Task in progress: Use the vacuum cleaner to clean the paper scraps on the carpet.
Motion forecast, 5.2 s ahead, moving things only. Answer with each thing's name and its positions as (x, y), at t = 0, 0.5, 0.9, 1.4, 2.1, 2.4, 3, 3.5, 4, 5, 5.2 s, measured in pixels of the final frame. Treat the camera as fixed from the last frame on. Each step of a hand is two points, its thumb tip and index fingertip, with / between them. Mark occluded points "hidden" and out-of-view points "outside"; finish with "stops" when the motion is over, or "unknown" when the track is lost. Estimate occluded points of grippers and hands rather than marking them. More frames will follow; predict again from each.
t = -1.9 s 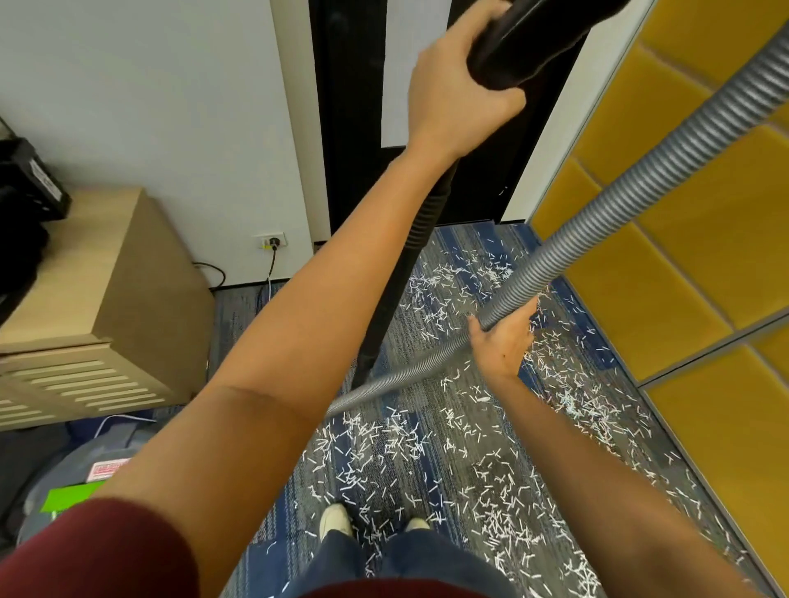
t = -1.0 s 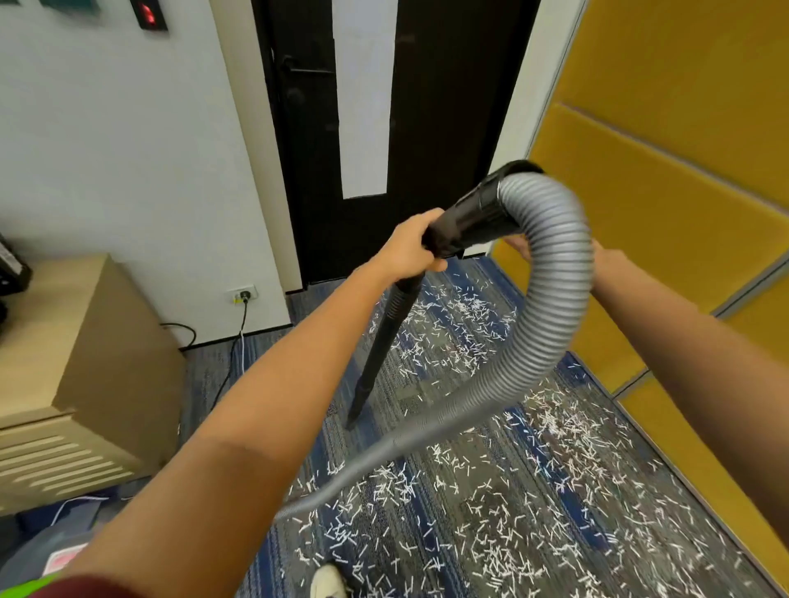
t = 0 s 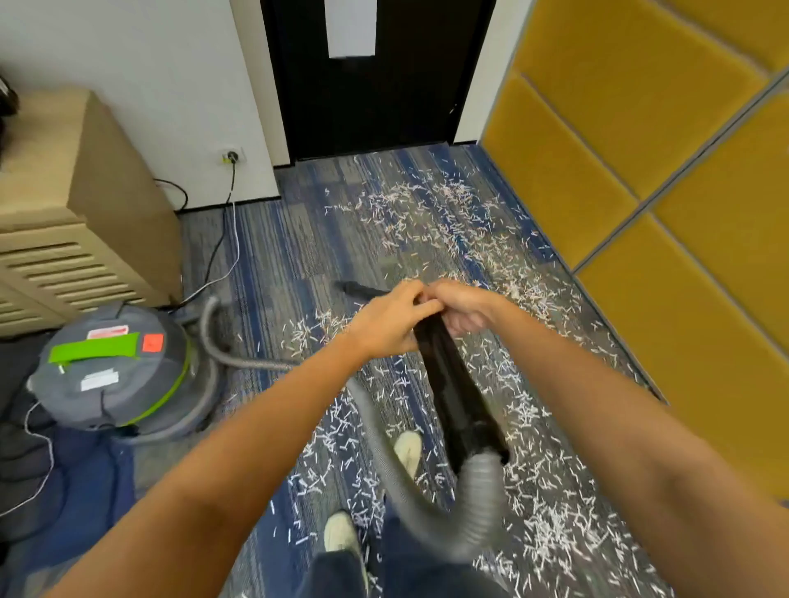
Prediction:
black vacuum wand with grey hose: (427, 321) (403, 362) (427, 377) (446, 343) (388, 351) (429, 365) (456, 384) (477, 381) (499, 395) (472, 404) (464, 412)
left hand: (420, 348)/(430, 319) (367, 369)/(387, 349) (396, 391)/(430, 353) (441, 349)/(435, 333) (386, 357)/(376, 347) (425, 373)/(415, 362) (448, 393)/(443, 376) (472, 391)/(467, 374) (486, 400)/(482, 385) (464, 409)/(457, 389) (459, 412)/(446, 394)
right hand: (414, 307)/(410, 321) (399, 385)/(409, 380) (443, 412)/(440, 373) (473, 358)/(450, 324) (404, 362)/(390, 341) (459, 378)/(434, 357) (487, 404)/(461, 370) (507, 400)/(488, 366) (526, 420)/(505, 388) (508, 425)/(482, 394) (503, 432)/(471, 399)

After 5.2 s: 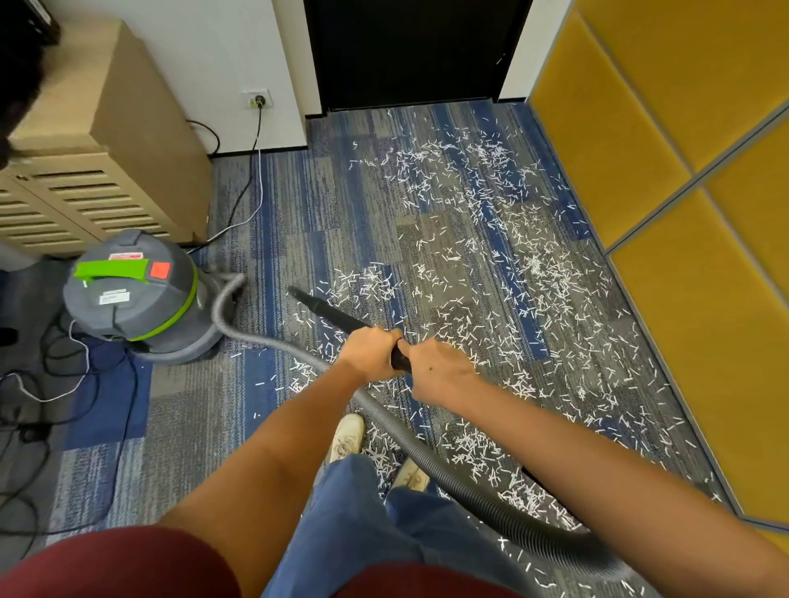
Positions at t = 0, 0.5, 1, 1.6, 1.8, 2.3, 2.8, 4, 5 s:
black vacuum wand with grey hose: (399, 358) (408, 353) (439, 346) (407, 373) (427, 371) (470, 352) (432, 376) (410, 356) (410, 378)
left hand: (401, 360)/(394, 342) (406, 358)/(402, 341) (432, 347)/(438, 334) (412, 374)/(405, 357) (428, 376)/(424, 357) (470, 361)/(476, 340) (432, 375)/(431, 360) (416, 359)/(406, 343) (413, 375)/(410, 359)
right hand: (422, 379)/(402, 344) (427, 373)/(415, 346) (452, 370)/(447, 343) (431, 396)/(420, 365) (450, 396)/(442, 363) (482, 382)/(485, 350) (445, 415)/(433, 363) (422, 385)/(409, 347) (430, 410)/(419, 376)

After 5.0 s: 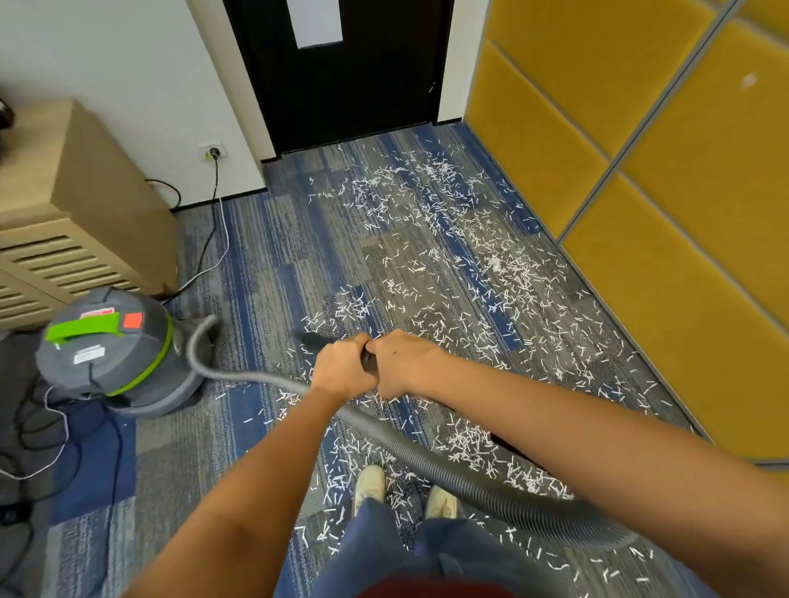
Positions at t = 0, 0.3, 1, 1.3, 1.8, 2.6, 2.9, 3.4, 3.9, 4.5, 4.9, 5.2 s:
black vacuum wand with grey hose: (370, 361) (401, 346) (363, 367) (393, 351) (398, 334) (446, 358) (417, 374) (451, 357) (429, 365) (385, 415) (359, 447) (347, 437)
left hand: (374, 360)/(371, 348) (401, 353)/(407, 339) (367, 372)/(368, 355) (395, 360)/(398, 342) (400, 342)/(408, 325) (440, 362)/(448, 350) (413, 375)/(418, 362) (447, 360)/(457, 344) (430, 366)/(427, 353) (385, 408)/(375, 392) (358, 438)/(347, 430) (348, 428)/(338, 416)
right hand: (387, 381)/(376, 356) (417, 371)/(408, 344) (381, 389)/(371, 365) (409, 372)/(399, 351) (411, 355)/(408, 331) (462, 384)/(452, 360) (438, 397)/(425, 372) (471, 380)/(460, 355) (447, 388)/(436, 361) (407, 440)/(391, 414) (380, 474)/(363, 444) (366, 466)/(345, 435)

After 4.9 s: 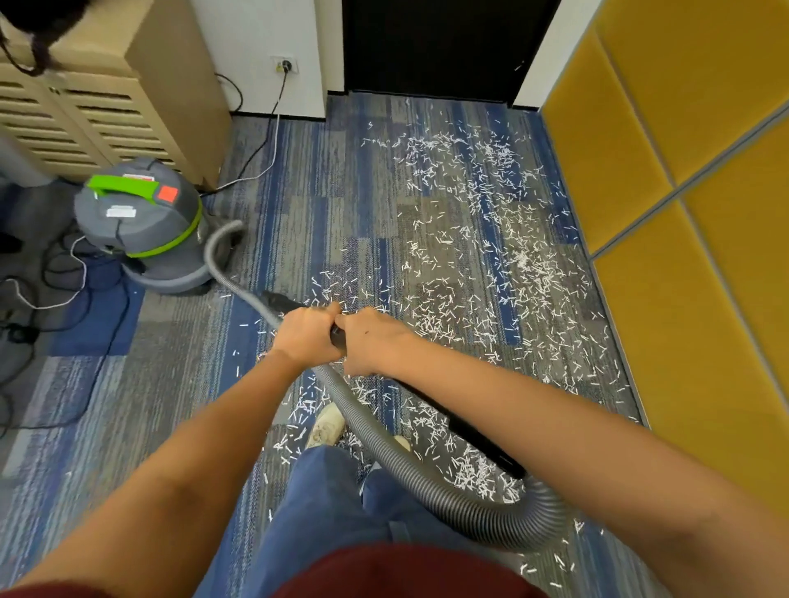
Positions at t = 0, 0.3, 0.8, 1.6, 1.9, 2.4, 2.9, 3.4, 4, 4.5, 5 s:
black vacuum wand with grey hose: (338, 337) (330, 324) (247, 317) (246, 325) (228, 315) (258, 317) (290, 347) (318, 365) (334, 376) (374, 354) (420, 350)
left hand: (339, 334)/(331, 324) (333, 322)/(327, 309) (254, 317)/(246, 299) (256, 329)/(250, 312) (236, 316)/(233, 303) (264, 320)/(261, 306) (295, 347)/(287, 329) (322, 363)/(319, 350) (336, 375)/(330, 361) (372, 355)/(378, 342) (413, 354)/(424, 336)
right hand: (349, 358)/(343, 332) (339, 346)/(329, 318) (247, 336)/(242, 315) (241, 345)/(237, 315) (221, 331)/(221, 305) (252, 335)/(249, 309) (291, 368)/(276, 339) (325, 390)/(311, 349) (337, 405)/(325, 360) (385, 382)/(380, 348) (427, 379)/(422, 350)

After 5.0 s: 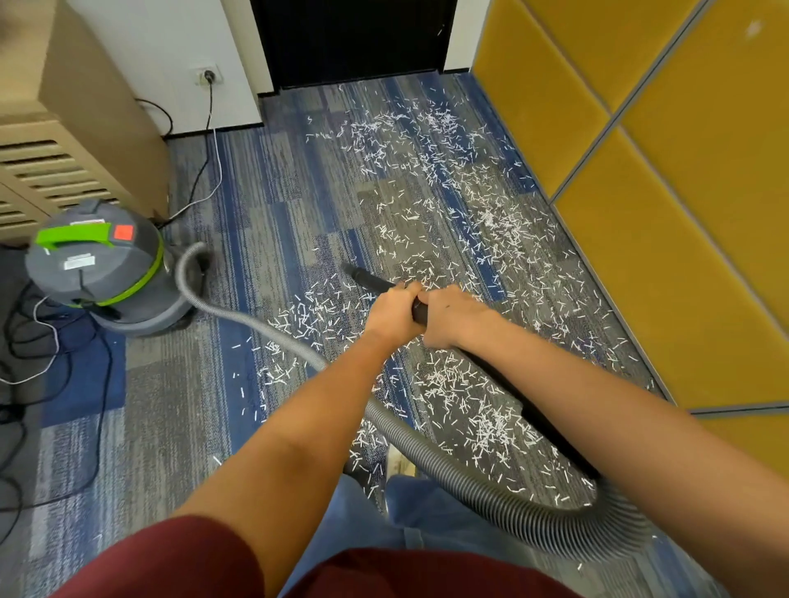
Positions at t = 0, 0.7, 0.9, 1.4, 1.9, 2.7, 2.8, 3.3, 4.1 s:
black vacuum wand with grey hose: (420, 312) (441, 325) (451, 329) (401, 292) (370, 265) (443, 282) (453, 288) (446, 287) (462, 279)
left hand: (414, 318)/(420, 300) (439, 330)/(438, 313) (444, 331)/(447, 315) (388, 283)/(397, 266) (358, 261)/(369, 247) (438, 286)/(449, 275) (447, 291)/(460, 281) (438, 289)/(453, 278) (454, 286)/(472, 276)
right hand: (434, 333)/(422, 310) (461, 347)/(446, 316) (470, 351)/(454, 322) (404, 297)/(401, 263) (369, 270)/(367, 243) (453, 300)/(451, 277) (460, 306)/(461, 280) (452, 304)/(453, 279) (467, 299)/(471, 275)

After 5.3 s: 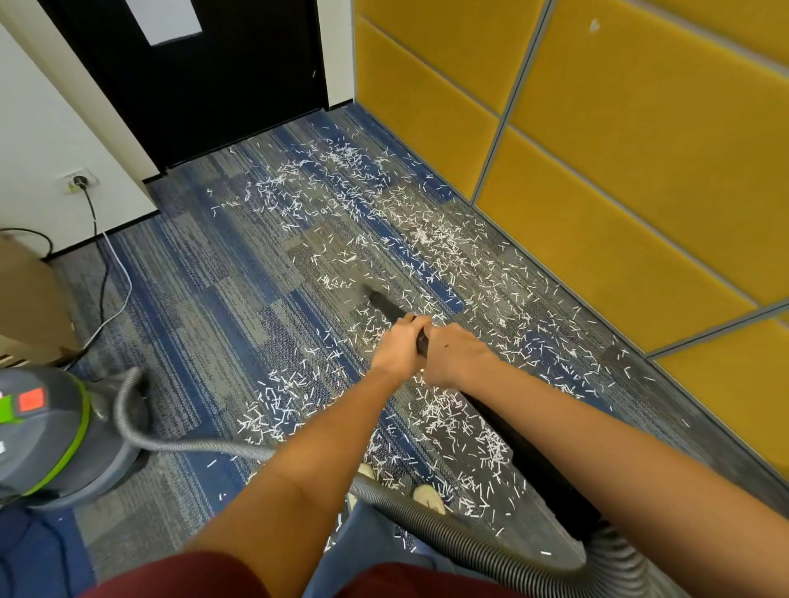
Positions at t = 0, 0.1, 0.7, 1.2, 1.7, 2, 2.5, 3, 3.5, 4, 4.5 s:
black vacuum wand with grey hose: (423, 343) (430, 339) (348, 341) (393, 325) (367, 310) (416, 292) (456, 276) (401, 276) (436, 248) (423, 267) (448, 278)
left hand: (418, 345)/(433, 333) (424, 340)/(439, 332) (346, 344)/(362, 328) (389, 326)/(405, 315) (362, 315)/(373, 298) (418, 298)/(428, 285) (452, 288)/(461, 273) (399, 281)/(406, 266) (432, 250)/(444, 243) (420, 274)/(428, 258) (441, 280)/(449, 264)
right hand: (434, 365)/(431, 337) (439, 363)/(437, 334) (360, 360)/(357, 333) (399, 345)/(399, 320) (384, 320)/(376, 299) (439, 305)/(430, 283) (470, 280)/(468, 271) (423, 286)/(412, 263) (443, 260)/(441, 242) (439, 282)/(431, 259) (464, 291)/(453, 266)

